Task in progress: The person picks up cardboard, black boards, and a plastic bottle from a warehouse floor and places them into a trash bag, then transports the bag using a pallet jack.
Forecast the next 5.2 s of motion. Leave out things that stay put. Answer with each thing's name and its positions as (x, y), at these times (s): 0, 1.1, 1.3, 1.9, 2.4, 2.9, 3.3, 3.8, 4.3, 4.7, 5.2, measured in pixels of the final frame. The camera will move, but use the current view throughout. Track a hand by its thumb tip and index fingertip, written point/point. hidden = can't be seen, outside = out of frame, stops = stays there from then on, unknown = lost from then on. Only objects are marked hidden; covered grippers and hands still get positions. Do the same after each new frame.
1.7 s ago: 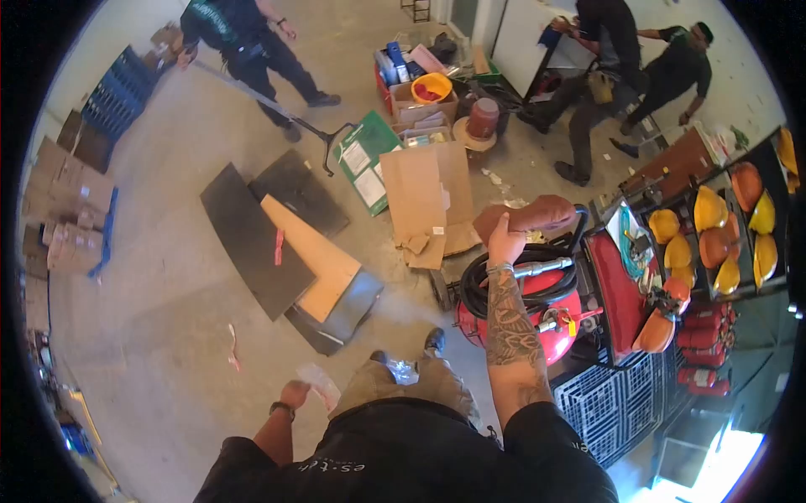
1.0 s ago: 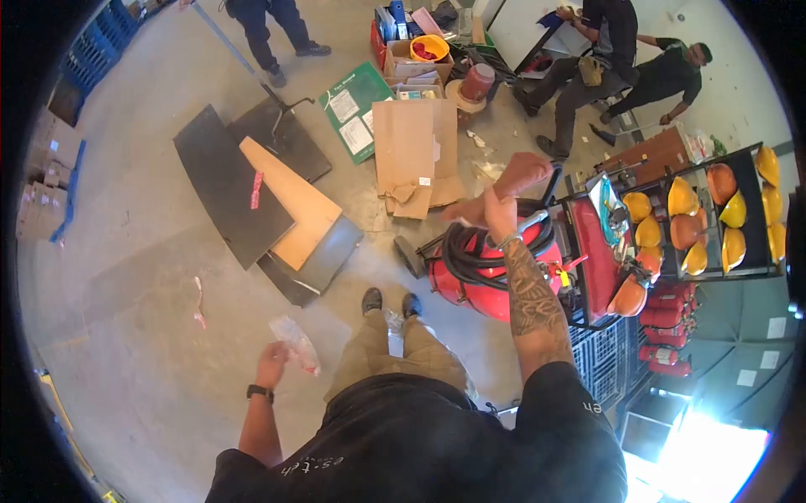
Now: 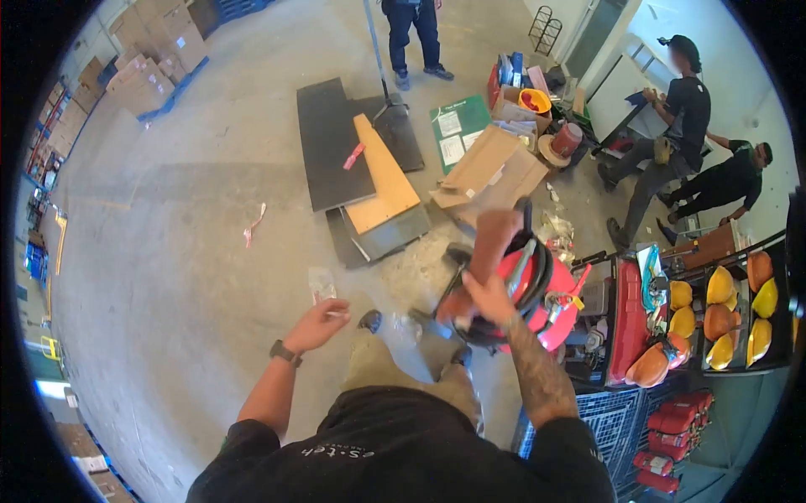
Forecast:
red wheeled fire extinguisher with hose and rag on handle: (516, 292) (501, 306) (492, 308) (412, 316) (351, 361) (297, 384) (278, 364) (295, 370) (358, 399) (429, 400) (536, 393)
left hand: (348, 318)/(347, 308) (472, 296)/(478, 292) (465, 301)/(470, 297) (384, 349)/(385, 334) (318, 384)/(325, 369) (255, 372)/(264, 366) (245, 362)/(252, 359) (271, 370)/(278, 370) (258, 368)/(259, 363) (309, 385)/(311, 382) (456, 402)/(457, 396)
right hand: (466, 277)/(473, 289) (465, 328)/(478, 334) (461, 339)/(477, 341) (409, 377)/(426, 373) (327, 408)/(339, 414) (252, 399)/(255, 408) (248, 398)/(254, 405) (257, 395)/(273, 400) (258, 394)/(255, 400) (309, 412)/(308, 419) (450, 434)/(455, 439)

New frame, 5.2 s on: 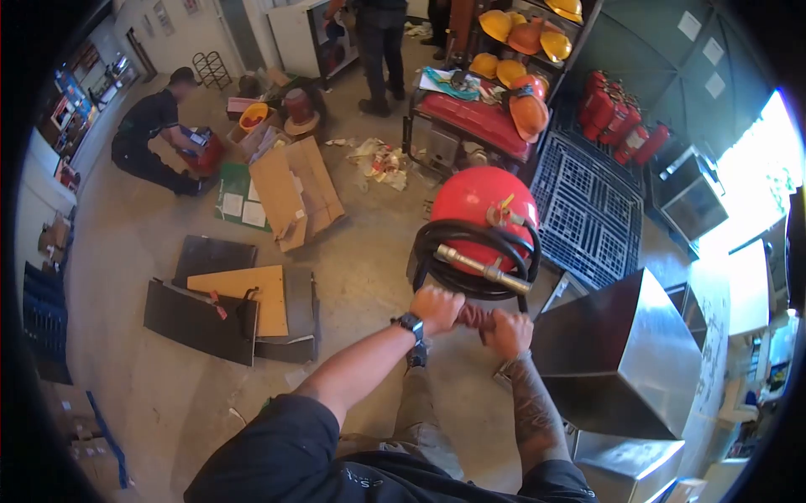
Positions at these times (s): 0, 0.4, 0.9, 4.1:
red wheeled fire extinguisher with hose and rag on handle: (481, 229) (490, 198) (490, 202) (489, 212)
left hand: (456, 310)/(451, 307) (491, 183)/(489, 180) (437, 229)/(428, 210) (199, 408)/(204, 409)
right hand: (490, 327)/(497, 323) (522, 213)/(527, 205) (515, 213)/(520, 194) (242, 407)/(249, 407)

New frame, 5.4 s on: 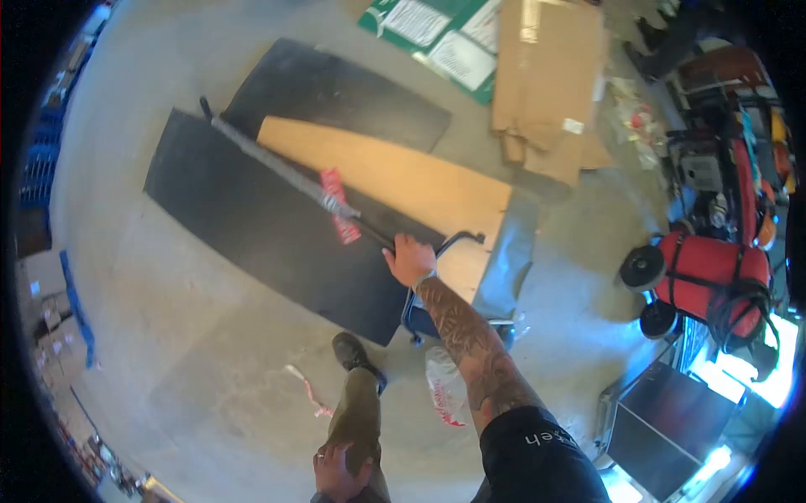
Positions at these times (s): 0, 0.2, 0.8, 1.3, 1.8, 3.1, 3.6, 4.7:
long metal pole with black forked base: (321, 197) (437, 203) (653, 141) (716, 264) (691, 272) hidden hidden hidden
left hand: (372, 464)/(353, 447) (387, 462)/(371, 445) (419, 457)/(402, 445) (422, 452)/(404, 442) (432, 451)/(413, 441) outside outside outside
right hand: (391, 251)/(403, 246) (466, 275)/(477, 272) (615, 216)/(623, 216) (620, 315)/(620, 322) (643, 300)/(643, 308) (258, 502)/(272, 486) (152, 439)/(153, 424) (95, 440)/(95, 433)

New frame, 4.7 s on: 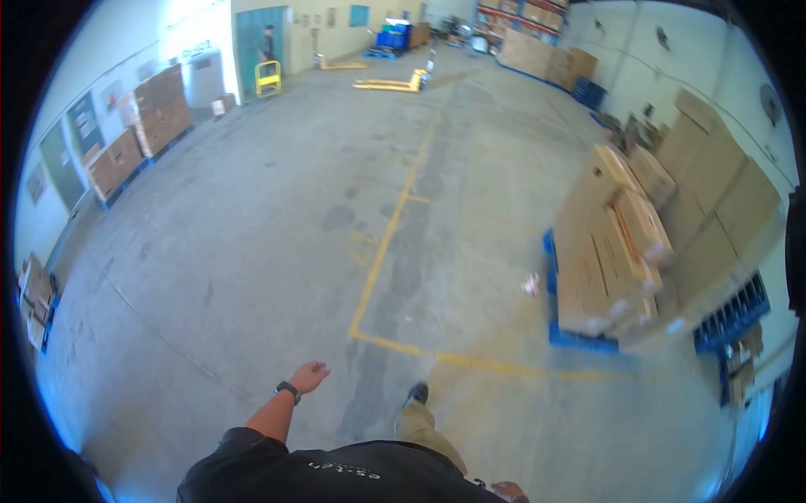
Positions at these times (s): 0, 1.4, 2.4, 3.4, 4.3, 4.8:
yellow pallet jack with black handle: (403, 84) (403, 84) (403, 84) (403, 84) (403, 84) (427, 38)
left hand: (328, 373)/(323, 370) (453, 126)/(454, 130) (465, 87)/(465, 89) (463, 75)/(463, 79) (434, 37)/(432, 35) (423, 36)/(421, 38)
right hand: (490, 486)/(492, 482) (491, 138)/(494, 143) (493, 118)/(495, 122) (486, 93)/(488, 95) (442, 47)/(442, 46) (432, 39)/(431, 38)

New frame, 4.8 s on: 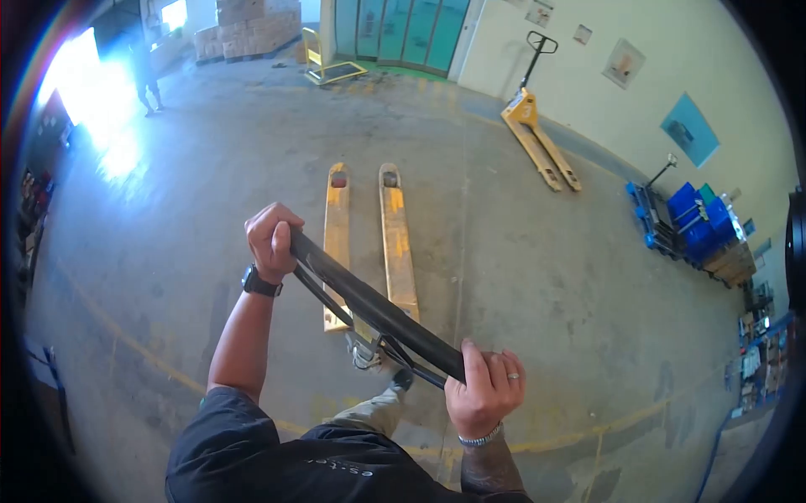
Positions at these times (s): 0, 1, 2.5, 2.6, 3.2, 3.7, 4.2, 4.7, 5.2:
yellow pallet jack with black handle: (370, 289) (451, 196) (464, 216) (475, 217) (513, 208) (509, 204) (503, 203) (499, 211) (492, 212)
left hand: (285, 221)/(295, 224) (520, 138)/(510, 141) (536, 164)/(527, 166) (538, 165)/(530, 169) (519, 180)/(514, 188) (496, 186)/(491, 196) (486, 181)/(481, 191) (484, 185)/(480, 195) (474, 185)/(469, 195)
right hand: (472, 359)/(470, 343) (577, 156)/(575, 146) (527, 130)/(522, 123) (527, 131)/(523, 124) (515, 138)/(513, 135) (508, 147)/(510, 145) (509, 147)/(511, 145) (503, 147)/(507, 146) (501, 150)/(504, 148)

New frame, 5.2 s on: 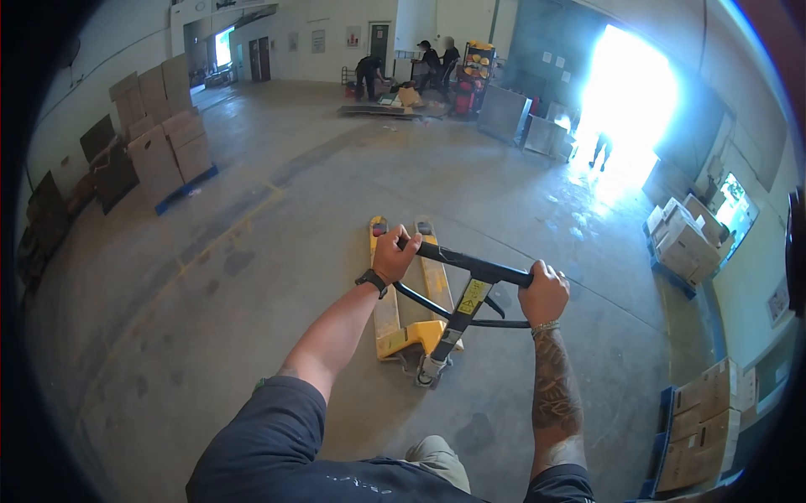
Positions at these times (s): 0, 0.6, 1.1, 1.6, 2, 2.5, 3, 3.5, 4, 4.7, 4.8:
yellow pallet jack with black handle: (413, 314) (391, 291) (372, 259) (346, 248) (344, 239) (350, 212) (350, 188) (340, 176) (354, 156) (351, 136) (352, 124)
left hand: (418, 237)/(405, 246) (394, 230)/(381, 242) (339, 202)/(330, 218) (216, 235)/(219, 249) (207, 201)/(213, 211) (259, 170)/(263, 181) (324, 261)/(311, 267) (358, 255)/(337, 263) (318, 202)/(310, 210) (322, 136)/(310, 136) (347, 123)/(331, 123)
right hand: (528, 274)/(536, 277) (500, 238)/(503, 236) (441, 202)/(447, 201) (321, 199)/(320, 193) (295, 213)/(296, 203) (333, 188)/(337, 179) (369, 276)/(366, 267) (382, 253)/(381, 245) (355, 210)/(339, 197) (446, 204)/(449, 205) (460, 206)/(460, 207)

